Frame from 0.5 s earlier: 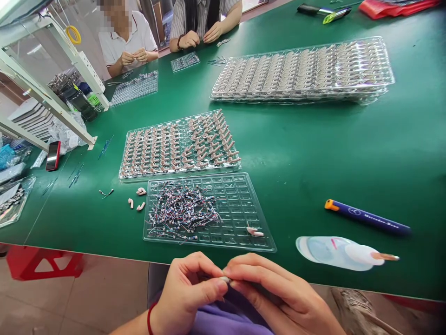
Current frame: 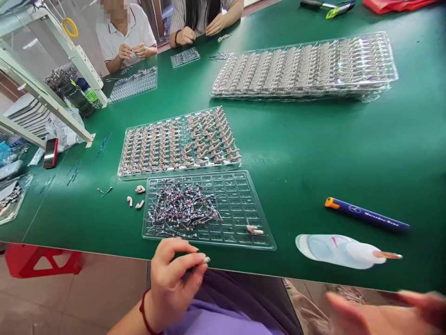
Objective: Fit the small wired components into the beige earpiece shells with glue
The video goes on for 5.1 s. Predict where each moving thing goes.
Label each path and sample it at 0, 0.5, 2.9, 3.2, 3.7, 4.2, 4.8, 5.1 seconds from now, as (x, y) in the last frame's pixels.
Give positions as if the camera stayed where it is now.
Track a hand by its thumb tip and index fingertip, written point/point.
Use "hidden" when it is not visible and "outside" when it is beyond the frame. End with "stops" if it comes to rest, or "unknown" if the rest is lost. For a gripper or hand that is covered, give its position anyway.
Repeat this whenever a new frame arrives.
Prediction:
translucent glue bottle: (341, 251) (295, 277) (328, 241) stops
beige earpiece shell: (206, 260) (198, 251) (213, 281) (214, 280) (215, 280) (215, 279) (198, 248) (193, 225)
left hand: (201, 264)/(207, 260) (190, 255)/(199, 253) (216, 276)/(218, 286) (217, 277)/(218, 287) (217, 276)/(219, 289) (218, 275)/(220, 287) (197, 257)/(199, 255) (184, 232)/(195, 232)

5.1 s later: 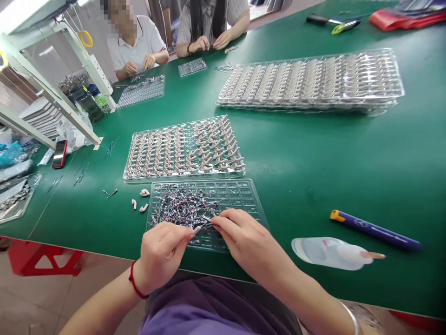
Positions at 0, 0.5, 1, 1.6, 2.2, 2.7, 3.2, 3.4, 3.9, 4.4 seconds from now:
beige earpiece shell: (197, 230) (184, 144) (187, 146) hidden hidden hidden hidden hidden hidden hidden
beige earpiece shell: (144, 207) hidden hidden (144, 210) (162, 225) (202, 259) (207, 260) (206, 265) (198, 257) (205, 263)
small wired component: hidden hidden (219, 213) (212, 214) (220, 221) (221, 255) (219, 268) (219, 272) (224, 262) (223, 260)
left hand: (188, 237)/(199, 237) (182, 149)/(186, 147) (185, 148)/(189, 148) (143, 211)/(144, 212) (162, 230)/(164, 225) (202, 256)/(211, 251) (214, 270)/(218, 266) (207, 278)/(222, 269) (201, 262)/(197, 251) (204, 262)/(203, 260)
right hand: (218, 223)/(211, 229) (220, 229)/(211, 228) (231, 215)/(217, 215) (220, 217)/(212, 219) (225, 218)/(221, 224) (229, 258)/(227, 257) (221, 268)/(220, 274) (221, 270)/(222, 279) (236, 266)/(235, 267) (241, 268)/(237, 268)

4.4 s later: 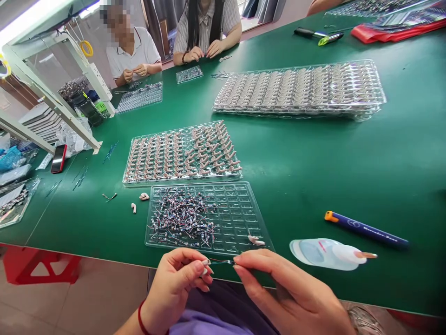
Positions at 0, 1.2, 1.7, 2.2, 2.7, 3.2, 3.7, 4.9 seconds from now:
translucent glue bottle: (328, 254) (328, 254) (328, 254) (328, 254) (328, 254) (328, 254) hidden (261, 298)
beige earpiece shell: (206, 266) (213, 273) (216, 275) (217, 276) (223, 283) (218, 275) (204, 263) (203, 262)
small wired component: (223, 262) (222, 270) (222, 273) (226, 274) (228, 282) hidden hidden hidden
left hand: (205, 264)/(203, 263) (214, 271)/(214, 271) (213, 270)/(212, 275) (215, 268)/(212, 278) (226, 285)/(221, 286) (219, 277)/(221, 281) (195, 268)/(205, 264) (196, 267)/(203, 261)
right hand: (241, 269)/(237, 269) (237, 274)/(229, 277) (235, 275)/(226, 280) (229, 274)/(226, 276) (232, 283)/(227, 290) (259, 285)/(253, 263) unknown

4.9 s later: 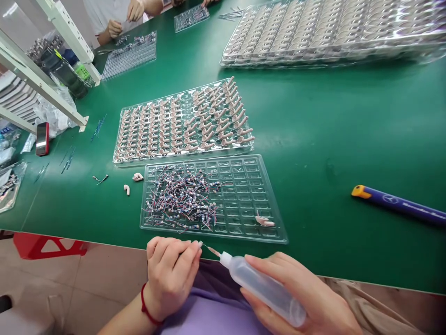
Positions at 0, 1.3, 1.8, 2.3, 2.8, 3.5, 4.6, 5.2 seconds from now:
translucent glue bottle: (265, 288) (355, 244) stops
beige earpiece shell: (199, 245) (211, 271) (214, 271) (214, 271) (209, 276) (181, 121) hidden hidden
small wired component: hidden hidden hidden hidden hidden hidden (217, 208) (199, 254)
left hand: (192, 250)/(200, 245) (215, 269)/(216, 276) (218, 269)/(220, 278) (218, 268)/(220, 280) (218, 286)/(210, 279) (185, 121)/(184, 120) (217, 217)/(218, 201) (192, 267)/(198, 265)
right hand: (253, 287)/(245, 263) (258, 287)/(247, 286) (231, 272)/(217, 266) (230, 270)/(218, 270) (240, 264)/(223, 260) (228, 189)/(207, 190) (224, 212)/(222, 210) (201, 253)/(206, 255)

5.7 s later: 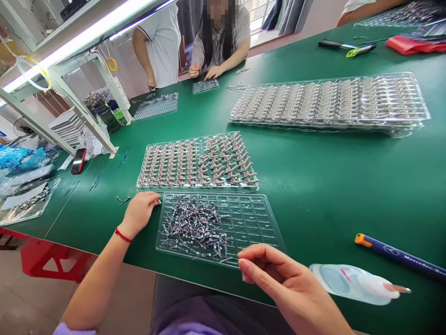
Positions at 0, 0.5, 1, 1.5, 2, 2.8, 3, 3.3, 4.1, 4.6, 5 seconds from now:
beige earpiece shell: (157, 201) (151, 204) (153, 206) (211, 270) (214, 269) (214, 270) (216, 274) (218, 277) (222, 294) stops
small wired component: (232, 261) (232, 261) (229, 262) (230, 269) (230, 266) (229, 267) (230, 271) (228, 275) (232, 285) stops
left hand: (156, 200)/(162, 198) (150, 204)/(153, 206) (155, 206)/(158, 206) (217, 275)/(212, 270) (218, 273)/(216, 269) (219, 275)/(216, 270) (221, 278)/(219, 276) (221, 278)/(222, 279) (227, 282)/(225, 289) stops
right hand: (240, 259)/(241, 263) (244, 265)/(243, 263) (241, 268)/(242, 267) (244, 277)/(244, 277) (246, 275)/(246, 275) (245, 275)/(243, 279) (244, 278)/(242, 281) (242, 283)/(237, 284) (238, 287)/(234, 294) stops

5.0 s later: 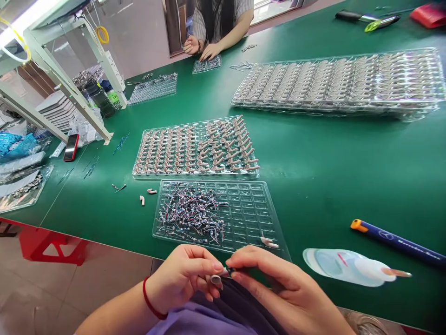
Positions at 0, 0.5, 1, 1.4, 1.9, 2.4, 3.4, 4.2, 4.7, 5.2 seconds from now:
beige earpiece shell: (217, 277) (220, 278) (214, 270) (217, 286) (227, 284) (224, 276) (218, 262) (220, 266) (220, 277) (221, 280)
small wired component: (229, 271) (230, 272) (231, 268) (238, 265) (236, 271) (233, 261) (242, 258) (236, 262) (232, 266) (230, 271)
left hand: (224, 266)/(219, 272) (228, 268)/(223, 274) (218, 259)/(219, 266) (229, 282)/(223, 291) (233, 273)/(230, 284) (240, 284)/(225, 293) (221, 263)/(222, 252) (223, 266)/(221, 266) (226, 267)/(221, 276) (227, 270)/(220, 280)
right hand: (235, 272)/(230, 275) (229, 270)/(227, 278) (244, 265)/(240, 266) (248, 257)/(245, 264) (242, 263)/(240, 271) (250, 263)/(246, 266) (260, 263)/(255, 262) (253, 267)/(247, 267) (244, 265)/(240, 269) (235, 272)/(228, 276)

